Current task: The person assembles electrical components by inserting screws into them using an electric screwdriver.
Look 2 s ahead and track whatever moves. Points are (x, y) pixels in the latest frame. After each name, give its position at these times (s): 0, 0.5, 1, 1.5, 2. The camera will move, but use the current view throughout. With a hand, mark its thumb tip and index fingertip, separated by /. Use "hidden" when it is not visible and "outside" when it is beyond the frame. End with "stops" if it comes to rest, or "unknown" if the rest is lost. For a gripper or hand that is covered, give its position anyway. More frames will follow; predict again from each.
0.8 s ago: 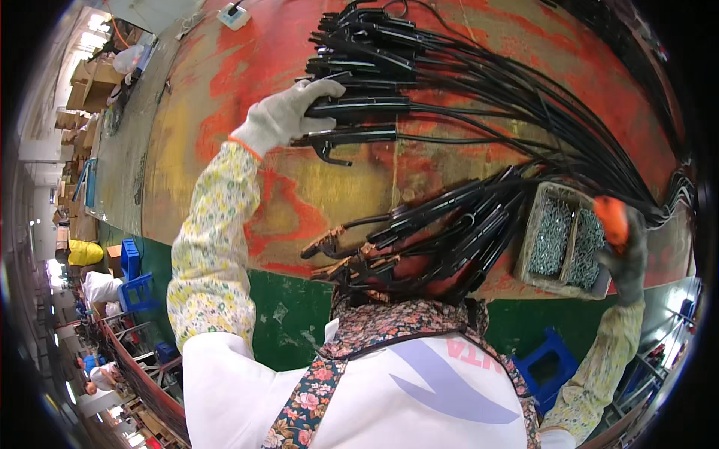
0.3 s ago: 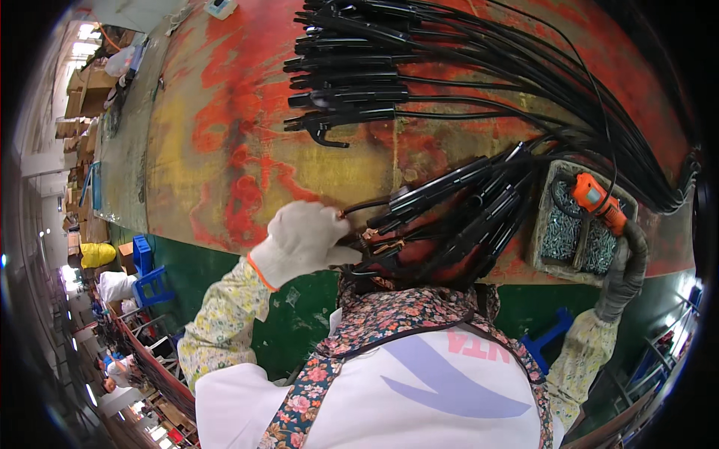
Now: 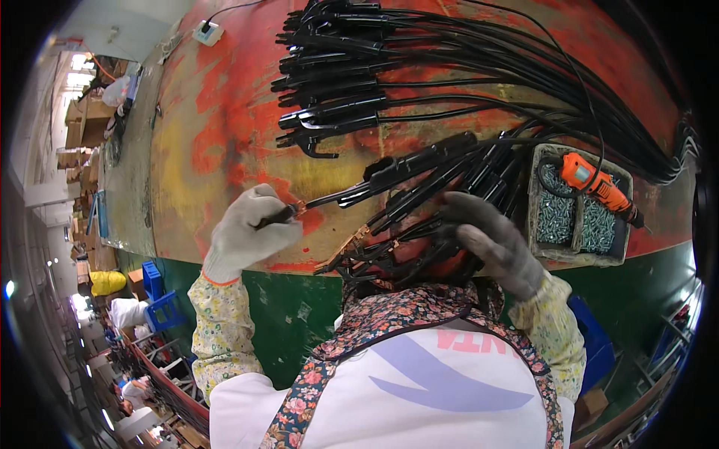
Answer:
black copper-tipped electrode holder with cable: (404, 171) (426, 139) (498, 125) (498, 123) (467, 137)
left hand: (299, 232)/(290, 227) (370, 198)/(363, 155) (456, 160)/(450, 110) (475, 139)/(478, 85) (500, 171)/(487, 144)
right hand: (470, 224)/(455, 193) (469, 80)/(445, 90) (528, 49)/(515, 58) (517, 53)/(510, 56) (606, 201)/(619, 172)

